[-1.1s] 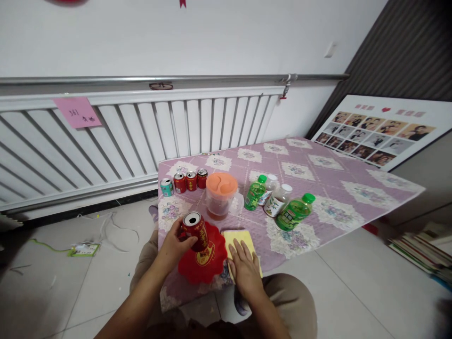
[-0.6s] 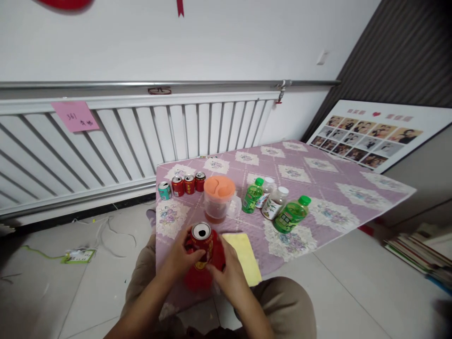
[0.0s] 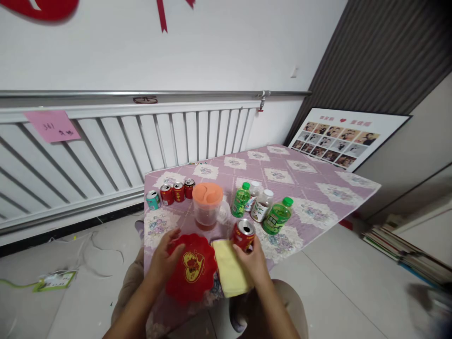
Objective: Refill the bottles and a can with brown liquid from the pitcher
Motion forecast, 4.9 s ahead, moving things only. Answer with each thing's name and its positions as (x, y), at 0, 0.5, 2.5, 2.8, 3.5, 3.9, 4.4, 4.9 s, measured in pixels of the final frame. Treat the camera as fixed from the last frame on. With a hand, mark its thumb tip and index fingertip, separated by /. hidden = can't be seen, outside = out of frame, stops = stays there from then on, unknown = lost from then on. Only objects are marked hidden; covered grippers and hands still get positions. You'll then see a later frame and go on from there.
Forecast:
red drink can: (244, 236) (255, 223) (250, 214) stops
left hand: (182, 243)/(179, 230) (153, 249)/(155, 247) (156, 250)/(158, 248) (158, 250)/(159, 247) (162, 247)/(162, 245) (160, 249)/(163, 246) (159, 251)/(160, 247) (161, 239)/(162, 234)
right hand: (234, 244)/(243, 231) (247, 228)/(256, 222) (254, 229)/(258, 226) (251, 232)/(255, 228) (227, 248)/(224, 245) stops

